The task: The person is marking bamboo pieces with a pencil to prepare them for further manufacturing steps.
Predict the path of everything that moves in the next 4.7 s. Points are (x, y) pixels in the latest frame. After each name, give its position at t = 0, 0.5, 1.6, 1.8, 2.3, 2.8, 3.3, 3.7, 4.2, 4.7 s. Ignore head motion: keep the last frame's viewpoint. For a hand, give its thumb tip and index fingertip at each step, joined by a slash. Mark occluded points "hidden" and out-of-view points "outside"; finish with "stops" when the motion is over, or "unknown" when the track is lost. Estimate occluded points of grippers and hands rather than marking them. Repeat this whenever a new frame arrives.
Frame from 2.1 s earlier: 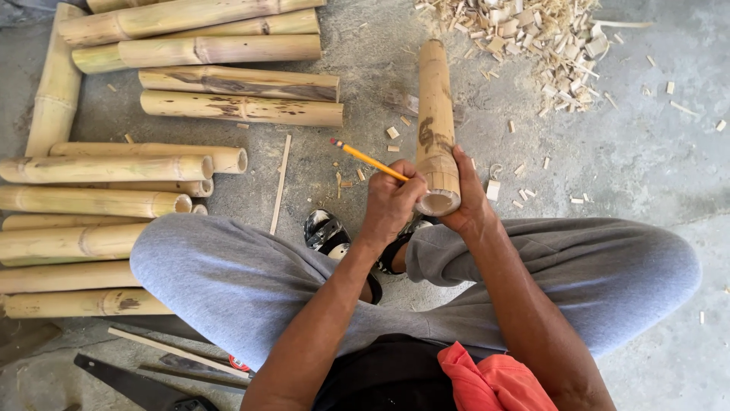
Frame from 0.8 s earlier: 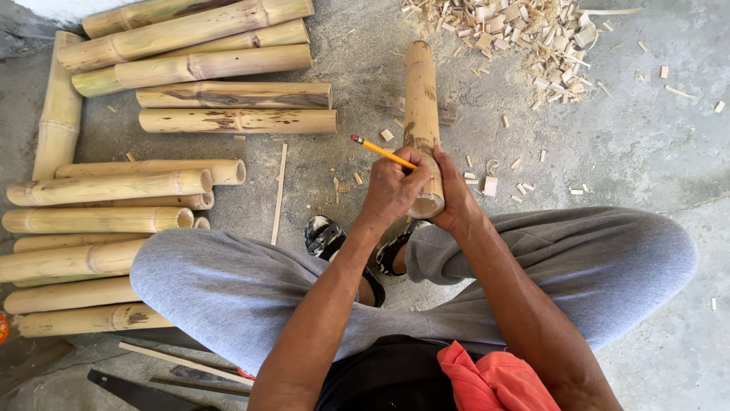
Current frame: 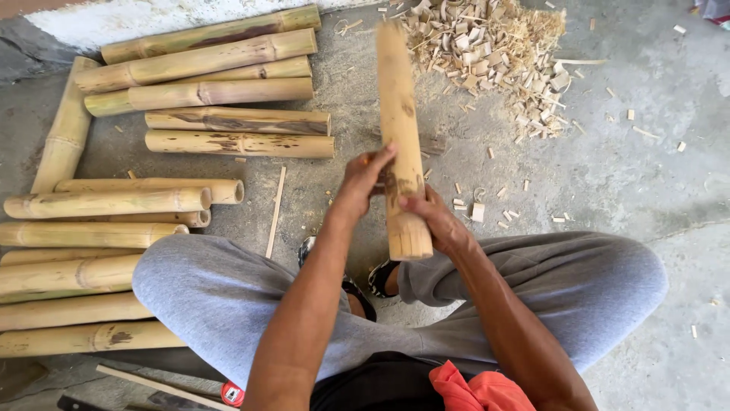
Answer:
bamboo tube with dark patches: (400, 139) (364, 104) (424, 163) stops
yellow pencil: (370, 181) (363, 172) (355, 213) (368, 210) (372, 198) (374, 197) (376, 196) (373, 197) (373, 195) (393, 192)
left hand: (391, 147)/(388, 156) (401, 158)/(377, 120) (374, 192)/(382, 178) (403, 195)/(411, 191) (414, 205)/(415, 209) (414, 205)/(416, 210) (414, 205)/(417, 210) (414, 208)/(416, 215) (415, 206)/(413, 208) (428, 209)/(426, 211)
right hand: (402, 203)/(406, 184) (430, 134)/(395, 163) (444, 174)/(414, 183) (446, 180)/(416, 188) (447, 186)/(418, 192) (448, 189)/(419, 194) (448, 188)/(420, 193) (446, 187)/(419, 193) (442, 188)/(416, 196) (439, 189)/(412, 200)

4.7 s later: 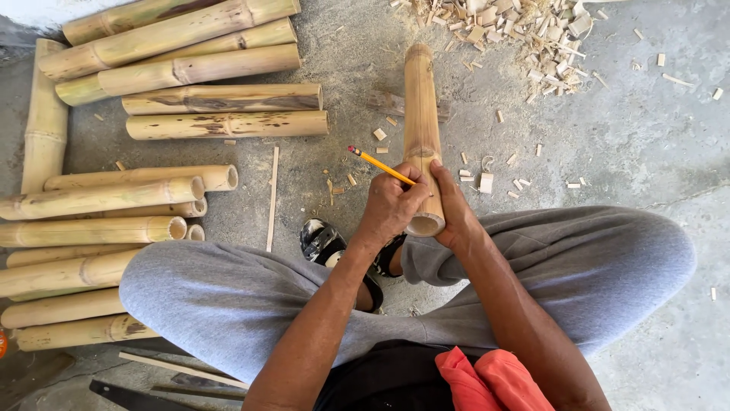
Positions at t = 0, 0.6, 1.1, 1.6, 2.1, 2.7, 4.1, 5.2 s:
bamboo tube with dark patches: (422, 138) (421, 138) (423, 138) (422, 127) (420, 116) (419, 114) (403, 114) (404, 120)
yellow pencil: (387, 169) (385, 178) (388, 172) (386, 224) (401, 214) (398, 209) (394, 191) (397, 213)
left hand: (426, 187)/(423, 189) (427, 198)/(423, 201) (423, 190)/(420, 193) (419, 190)/(413, 185) (429, 171)/(421, 164) (428, 169)/(419, 164) (401, 160)/(385, 141) (399, 186)/(392, 183)
right hand: (437, 163)/(409, 176) (435, 162)/(411, 175) (436, 163)/(411, 174) (446, 140)/(415, 147) (446, 126)/(414, 140) (445, 125)/(412, 139) (423, 114)/(405, 134) (420, 136)/(399, 152)

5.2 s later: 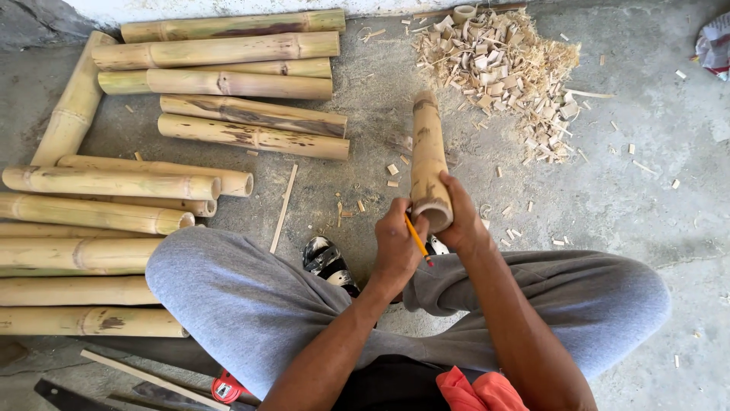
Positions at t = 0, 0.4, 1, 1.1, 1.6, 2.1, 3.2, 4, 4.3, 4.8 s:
yellow pencil: (417, 240) (423, 234) (383, 208) (383, 209) (385, 186) (405, 151) (405, 149) (403, 155) (403, 154) (399, 162)
left hand: (423, 216)/(416, 212) (434, 207)/(422, 196) (418, 182)/(420, 175) (419, 183)/(423, 179) (427, 175)/(426, 172) (439, 167)/(439, 173) (439, 169)/(438, 175) (439, 179)/(439, 187) (437, 173)/(438, 179) (435, 183)/(434, 189)
right hand: (443, 175)/(420, 187) (452, 162)/(430, 167) (449, 162)/(429, 172) (449, 163)/(429, 172) (449, 160)/(425, 171) (448, 164)/(426, 170) (447, 164)/(424, 170) (447, 167)/(424, 175) (446, 170)/(425, 174) (445, 173)/(425, 180)

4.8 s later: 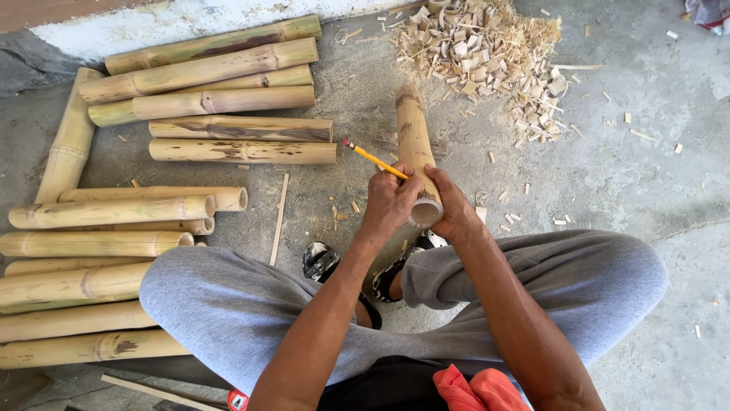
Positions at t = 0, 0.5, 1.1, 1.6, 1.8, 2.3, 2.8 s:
yellow pencil: (379, 162) (389, 159) (393, 168) (384, 169) (359, 181) stops
left hand: (416, 179)/(418, 185) (425, 177)/(422, 184) (426, 190)/(424, 194) (422, 193)/(422, 196) (403, 185)/(405, 185) (403, 185)/(404, 189) (403, 191)/(405, 198)

